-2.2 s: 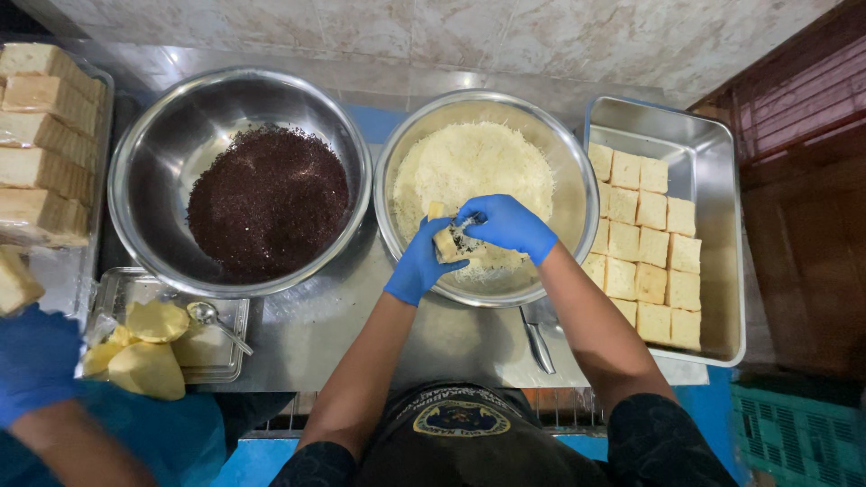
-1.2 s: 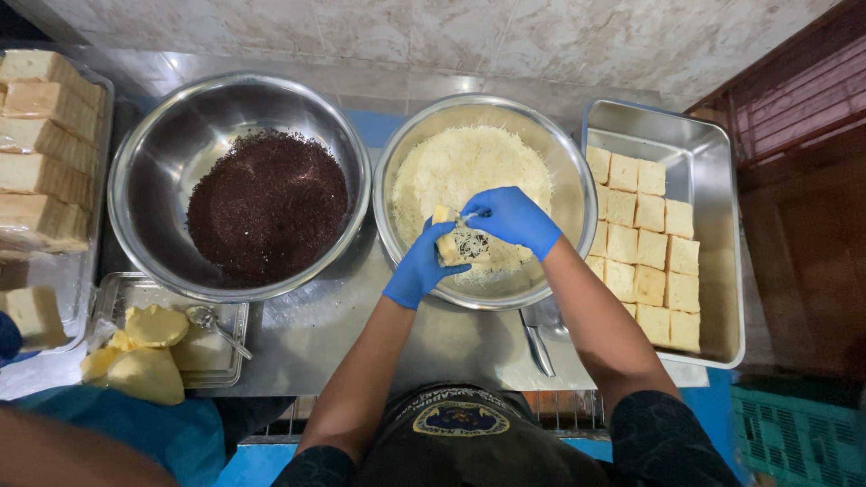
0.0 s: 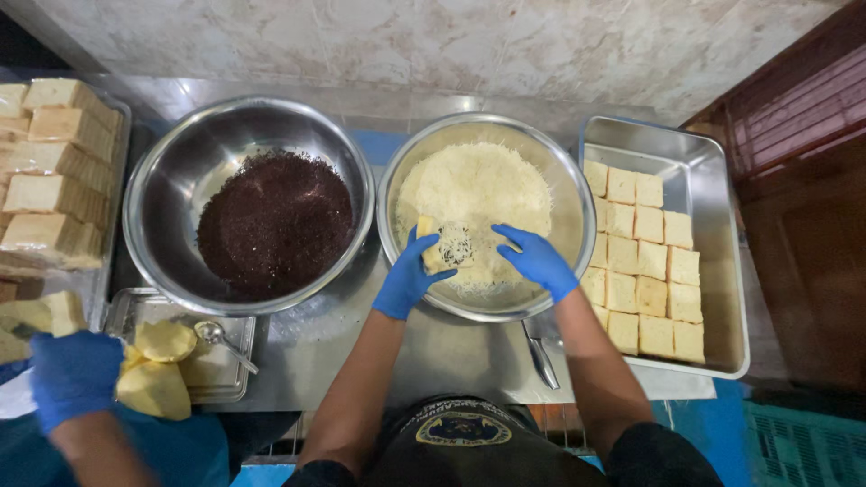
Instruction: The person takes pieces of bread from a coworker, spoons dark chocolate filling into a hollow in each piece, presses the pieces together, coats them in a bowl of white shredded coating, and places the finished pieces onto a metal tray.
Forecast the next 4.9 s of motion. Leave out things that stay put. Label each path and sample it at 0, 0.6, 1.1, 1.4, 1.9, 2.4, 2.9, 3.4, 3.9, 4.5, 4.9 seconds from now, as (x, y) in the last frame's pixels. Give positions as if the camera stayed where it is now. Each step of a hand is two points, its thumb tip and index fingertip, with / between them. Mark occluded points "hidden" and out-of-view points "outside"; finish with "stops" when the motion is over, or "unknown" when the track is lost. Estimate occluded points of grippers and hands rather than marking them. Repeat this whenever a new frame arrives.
split bread piece: (444, 246) (455, 261) (449, 260) (456, 263) (589, 254) (695, 189) (676, 195) stops
left hand: (432, 242)/(431, 224) (447, 252)/(451, 227) (434, 241)/(446, 229) (461, 260)/(453, 229) (552, 251)/(537, 225) (543, 263)/(521, 242) (558, 262)/(534, 244) (529, 270)/(509, 249) (390, 265)/(396, 260) (257, 295)/(273, 297) (174, 312)/(184, 295)
right hand: (497, 248)/(492, 227) (487, 252)/(467, 241) (484, 258)/(476, 240) (480, 263)/(478, 245) (581, 255)/(567, 242) (678, 180)/(680, 171) (652, 190)/(640, 188) (668, 175)/(675, 171) (571, 213)/(564, 203) (467, 266)/(470, 246) (386, 272)/(385, 273)

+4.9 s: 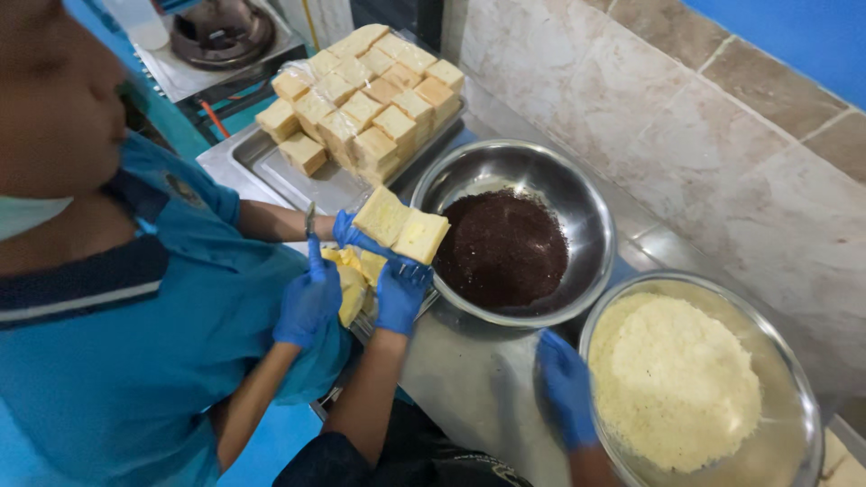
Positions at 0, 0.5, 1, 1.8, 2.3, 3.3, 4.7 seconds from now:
split bread piece: (401, 226) (434, 243) (467, 271) (463, 257) (478, 257) (491, 252) (490, 250)
metal spoon for chocolate: hidden hidden hidden hidden (533, 267) (508, 264) (501, 260)
left hand: (389, 251)/(404, 246) (412, 251)/(440, 238) (437, 274)/(470, 270) (471, 293)/(463, 267) (460, 254)/(487, 256) (475, 246)/(507, 251) (470, 242)/(501, 247)
right hand: (546, 352)/(539, 350) (462, 275)/(464, 257) (494, 300)/(492, 281) (481, 298)/(482, 294) (527, 270)/(521, 263) (516, 271)/(507, 264) (509, 264)/(500, 255)

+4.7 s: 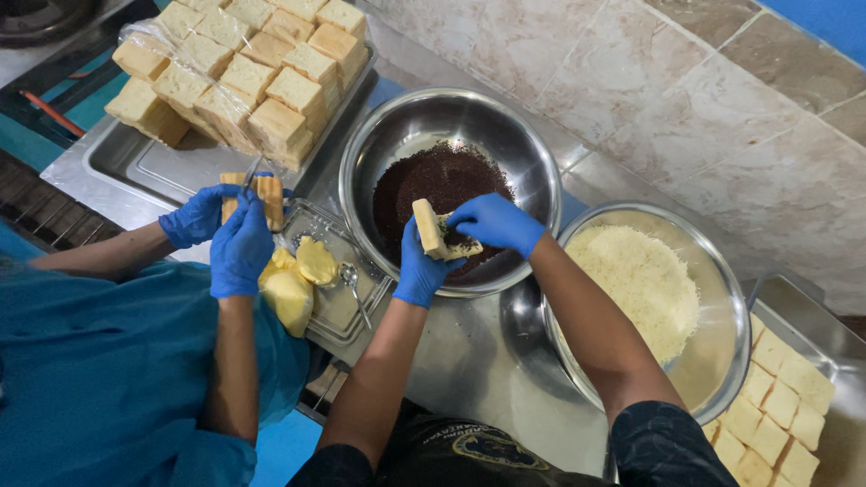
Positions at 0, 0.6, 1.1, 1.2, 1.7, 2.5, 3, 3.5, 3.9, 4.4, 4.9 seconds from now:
split bread piece: (444, 234) (421, 227) (450, 232) (449, 231) (425, 225) (504, 263) (513, 274) (519, 282) (530, 290) (561, 303) (583, 307)
left hand: (414, 213)/(446, 210) (387, 210)/(415, 204) (422, 208)/(447, 204) (420, 207)/(448, 204) (429, 225)/(423, 202) (495, 261)/(501, 242) (516, 278)/(513, 255) (526, 295)/(516, 260) (537, 305)/(530, 269) (543, 276)/(565, 277) (576, 287)/(588, 278)
right hand: (459, 229)/(448, 221) (452, 271)/(446, 265) (464, 215)/(455, 207) (461, 216)/(456, 208) (479, 226)/(473, 191) (556, 358)/(551, 345) (559, 362)/(554, 344) (568, 363)/(559, 342) (552, 367)/(544, 352) (603, 333)/(599, 322) (607, 321)/(603, 306)

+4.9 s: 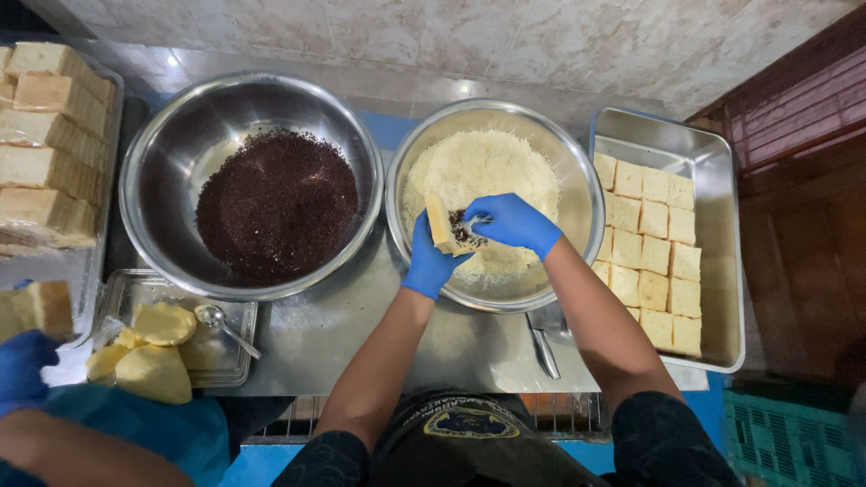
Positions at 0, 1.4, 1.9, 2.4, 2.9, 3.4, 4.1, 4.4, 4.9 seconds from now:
split bread piece: (452, 227) (459, 228) (453, 227) (436, 225) (441, 229) (452, 235) (463, 235) (470, 236) (501, 247)
metal spoon for white shreds: (472, 223) (483, 217) (498, 214) (490, 216) (483, 218) (475, 220) hidden hidden hidden
left hand: (434, 214)/(445, 199) (432, 211)/(453, 200) (421, 211)/(446, 201) (408, 213)/(425, 199) (414, 217)/(427, 202) (432, 221)/(441, 206) (441, 226)/(448, 207) (454, 221)/(457, 208) (491, 236)/(485, 214)
right hand: (474, 230)/(466, 218) (484, 224)/(479, 215) (493, 219)/(488, 209) (454, 271)/(450, 265) (468, 286)/(466, 281) (478, 223)/(473, 217) (489, 230)/(483, 218) (493, 233)/(487, 218) (514, 245)/(514, 235)

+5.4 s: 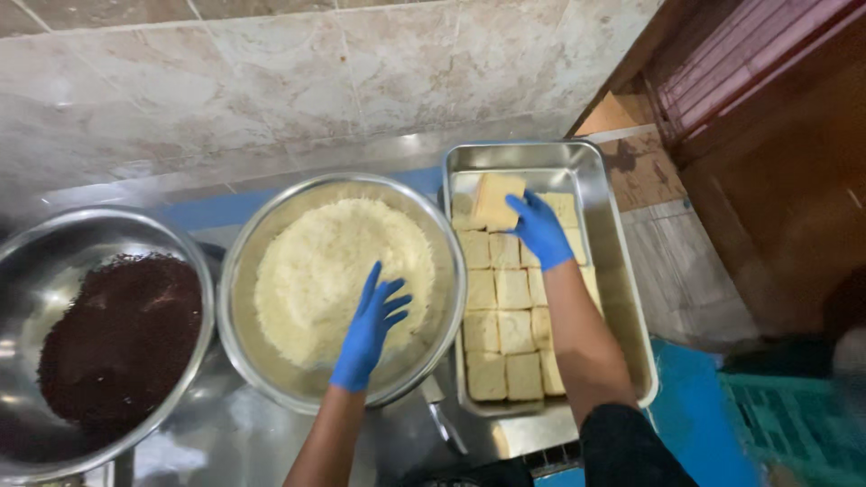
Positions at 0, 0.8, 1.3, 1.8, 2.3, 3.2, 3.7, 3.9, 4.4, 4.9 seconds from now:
split bread piece: (498, 202) (489, 188) (500, 179) (479, 185) (464, 187) stops
left hand: (381, 289)/(377, 265) (466, 193)/(448, 186) (487, 173)/(478, 174) (440, 204)/(438, 193) (421, 229)/(424, 214) (203, 376)/(217, 378) (87, 461)/(101, 421) (115, 453)/(131, 413) (165, 427)/(188, 383) (130, 458)/(163, 401)
right hand: (509, 196)/(506, 187) (484, 182)/(474, 178) (506, 180)/(500, 173) (481, 184)/(478, 180) (464, 185)/(466, 181) (406, 293)/(400, 288) (86, 434)/(88, 392) (114, 425)/(117, 395) (188, 414)/(184, 390) (164, 427)/(159, 406)

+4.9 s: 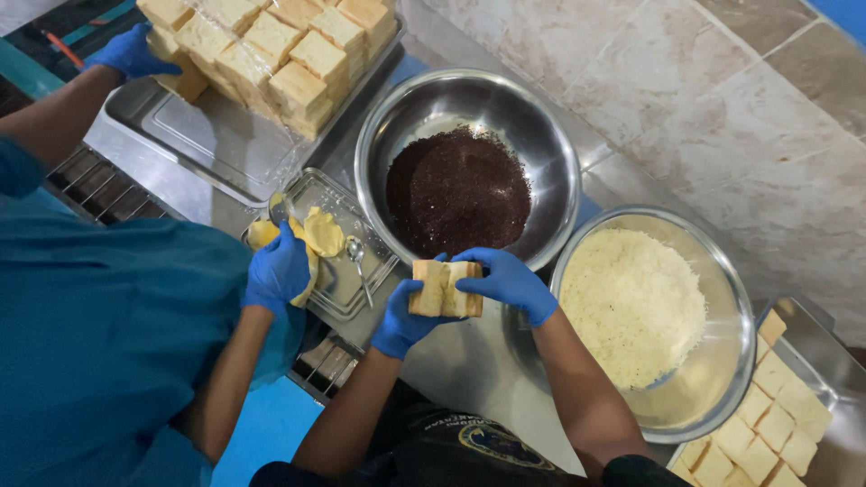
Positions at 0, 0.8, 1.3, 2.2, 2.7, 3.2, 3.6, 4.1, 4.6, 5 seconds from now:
split bread piece with brown crust: (445, 288) (408, 255) (427, 234) (460, 232) (456, 228) (454, 215) (457, 207) (457, 207) (466, 212) (441, 204)
left hand: (414, 280)/(444, 259) (387, 254)/(392, 225) (419, 228)/(410, 209) (453, 215)/(448, 204) (449, 209)/(447, 203) (449, 195)/(442, 193) (453, 184)/(448, 182) (451, 187)/(445, 182) (455, 189)/(463, 189) (422, 180)/(440, 185)
right hand: (459, 286)/(454, 264) (452, 255)/(449, 235) (453, 254)/(450, 250) (476, 216)/(468, 209) (471, 221)/(465, 215) (477, 217)/(469, 212) (479, 203)/(470, 196) (482, 204)/(472, 199) (475, 188)/(463, 181) (491, 218)/(478, 190)

